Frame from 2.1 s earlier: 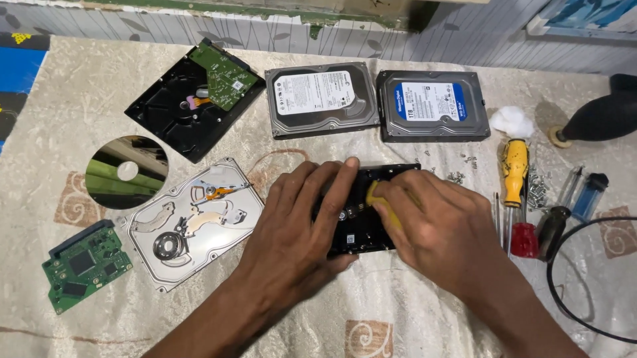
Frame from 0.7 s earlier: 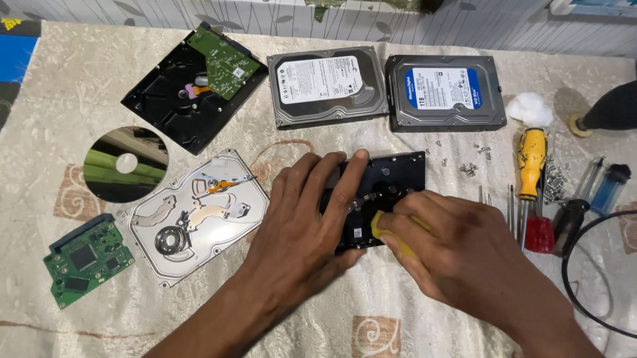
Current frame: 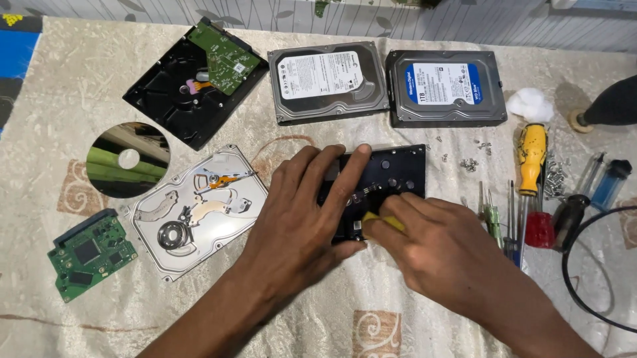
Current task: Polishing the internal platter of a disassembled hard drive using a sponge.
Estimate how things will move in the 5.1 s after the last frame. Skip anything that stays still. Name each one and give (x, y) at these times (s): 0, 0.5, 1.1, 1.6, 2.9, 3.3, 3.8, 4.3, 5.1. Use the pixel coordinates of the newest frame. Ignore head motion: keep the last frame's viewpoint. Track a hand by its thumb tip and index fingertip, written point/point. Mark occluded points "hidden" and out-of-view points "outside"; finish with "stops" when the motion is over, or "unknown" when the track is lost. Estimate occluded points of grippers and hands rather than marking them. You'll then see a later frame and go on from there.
yellow sponge: (384, 222) (403, 217) (425, 220) (423, 221) (323, 204) (314, 236) (311, 218) (332, 175) (328, 209)
left hand: (358, 252)/(363, 150) (362, 255)/(361, 150) (361, 251)/(356, 147) (362, 259)/(356, 147) (324, 264)/(312, 135) (320, 253)/(308, 134) (316, 266)/(300, 129) (320, 265)/(298, 123) (308, 314)/(284, 215)
right hand: (388, 234)/(368, 224) (420, 230)/(392, 222) (449, 221)/(431, 220) (425, 238)/(414, 230) (347, 222)/(321, 216) (347, 237)/(309, 237) (329, 213)/(312, 209) (317, 184)/(310, 169) (311, 233)/(304, 202)

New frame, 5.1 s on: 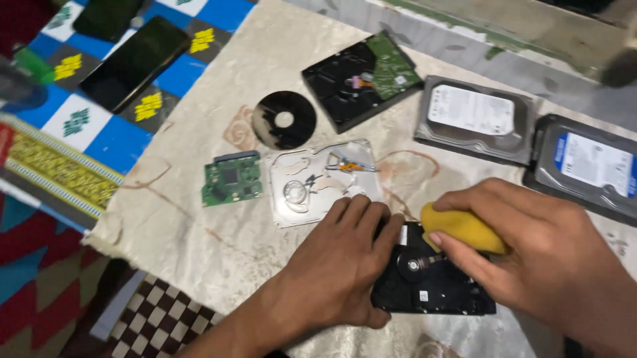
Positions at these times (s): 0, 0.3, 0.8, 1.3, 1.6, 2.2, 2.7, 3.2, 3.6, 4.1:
yellow sponge: (462, 229) (417, 214) (388, 180) (375, 203) (319, 243) (345, 226) (352, 222) (341, 219) (357, 207) (356, 223)
left hand: (382, 312)/(399, 217) (378, 321)/(363, 214) (369, 307)/(330, 211) (353, 307)/(304, 217) (351, 314)/(282, 210) stops
right hand: (434, 242)/(439, 213) (398, 236)/(403, 193) (377, 204)/(371, 165) (386, 231)/(392, 224) (339, 262)/(306, 235) (354, 247)/(353, 238) (371, 236)/(369, 226) (351, 237)/(344, 220) (361, 216)/(368, 205) (364, 237)/(347, 216)

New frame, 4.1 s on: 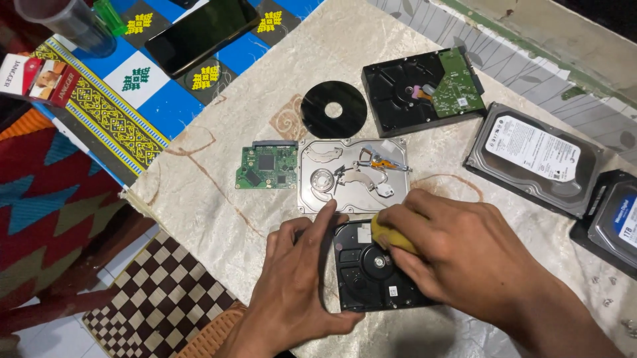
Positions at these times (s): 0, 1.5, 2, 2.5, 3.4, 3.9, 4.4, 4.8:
yellow sponge: (392, 235) (416, 300) (363, 254) (410, 233) (431, 222) (440, 156) (421, 150) (521, 114)
mirror-like hard drive platter: (333, 109) (333, 109) (333, 109) (333, 109) (333, 109) (340, 107) (356, 109) (398, 117)
left hand: (360, 317)/(329, 203) (368, 302)/(335, 238) (366, 313)/(359, 210) (366, 316)/(350, 197) (364, 307)/(338, 149) (358, 126)/(334, 87) (376, 141)/(345, 70) (404, 170)/(413, 32)
right hand: (397, 250)/(386, 226) (415, 308)/(391, 239) (372, 264)/(363, 244) (397, 250)/(393, 209) (413, 247)/(410, 205) (422, 170)/(427, 137) (430, 163)/(430, 128) (520, 119)/(552, 84)

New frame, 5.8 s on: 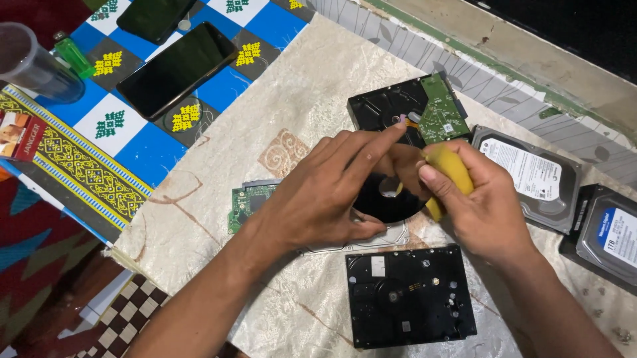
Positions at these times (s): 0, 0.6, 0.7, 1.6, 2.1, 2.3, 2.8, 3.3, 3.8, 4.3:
yellow sponge: (448, 174) (432, 171) (408, 168) (375, 201) (399, 182) (409, 174) (425, 179) (427, 196) (421, 240) (392, 226)
mirror-like hard drive platter: (390, 185) (384, 190) (377, 196) (386, 179) (389, 217) (399, 202) (398, 198) (405, 223) (412, 221) (409, 207)
left hand: (386, 228)/(396, 128) (377, 226)/(393, 145) (372, 215)/(390, 142) (387, 214)/(386, 137) (406, 234)/(413, 157) (405, 237)/(410, 157) (399, 225)/(402, 151) (420, 243)/(420, 165) (403, 276)/(424, 184) (381, 263)/(408, 176)
right hand: (422, 174)/(419, 167) (439, 184)/(443, 155) (396, 191)/(391, 163) (377, 220)/(367, 211) (392, 193)/(397, 187) (412, 178)/(420, 175) (420, 210)/(424, 167) (419, 217)/(422, 184) (429, 263)/(412, 249) (427, 253)/(373, 230)

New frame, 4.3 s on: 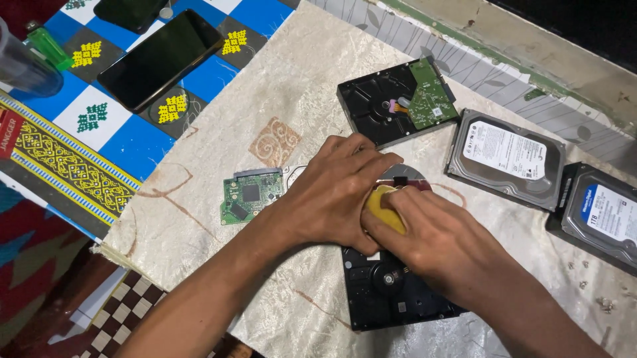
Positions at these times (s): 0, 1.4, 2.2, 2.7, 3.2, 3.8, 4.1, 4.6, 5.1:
yellow sponge: (384, 210) (478, 187) (486, 232) (501, 260) (471, 254) (487, 196) (413, 213) (444, 244) (486, 199)
mirror-like hard drive platter: (400, 191) (394, 209) (429, 204) (429, 251) (402, 259) (400, 238) (388, 243) (396, 240) (399, 243)
left hand: (375, 247)/(399, 160) (381, 259)/(407, 158) (416, 265)/(434, 155) (422, 336)/(429, 187) (365, 167)/(441, 222) (394, 186)/(450, 239) (395, 188)/(433, 220) (395, 187)/(435, 227) (382, 163)/(449, 237)
right hand: (419, 235)/(365, 214) (470, 181)/(463, 173) (464, 212)/(446, 215) (464, 236)/(476, 273) (440, 250)/(436, 259) (480, 212)/(481, 180) (401, 243)/(404, 197) (442, 264)/(438, 232) (479, 219)/(469, 191)

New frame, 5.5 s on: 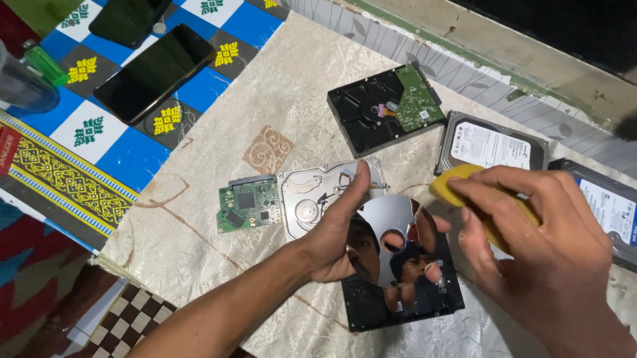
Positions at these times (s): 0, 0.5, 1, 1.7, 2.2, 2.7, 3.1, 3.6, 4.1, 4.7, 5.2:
yellow sponge: (472, 195) (417, 224) (390, 226) (392, 211) (426, 250) (421, 240) (382, 280) (398, 264) (373, 241) (367, 244) (414, 226)
mirror-like hard drive platter: (392, 241) (378, 249) (369, 254) (368, 249) (377, 226) (374, 218) (379, 218) (389, 235) (389, 225) (382, 221) (370, 226)
left hand: (362, 160)/(443, 239) (366, 167)/(424, 242) (365, 167)/(413, 235) (366, 169)/(412, 233) (362, 168)/(415, 221) (356, 163)/(407, 213) (364, 168)/(415, 203) (381, 187)/(394, 224) (373, 184)/(367, 235) (367, 176)/(420, 218) (370, 178)/(396, 211)
right hand: (470, 209)/(466, 180) (405, 259)/(400, 221) (404, 272)/(365, 226) (404, 253)/(369, 203) (469, 301)/(395, 259) (413, 263)/(411, 217) (376, 298)/(358, 275) (402, 311)/(369, 278) (380, 277)/(351, 252) (376, 297)/(348, 266) (420, 278)/(402, 231)

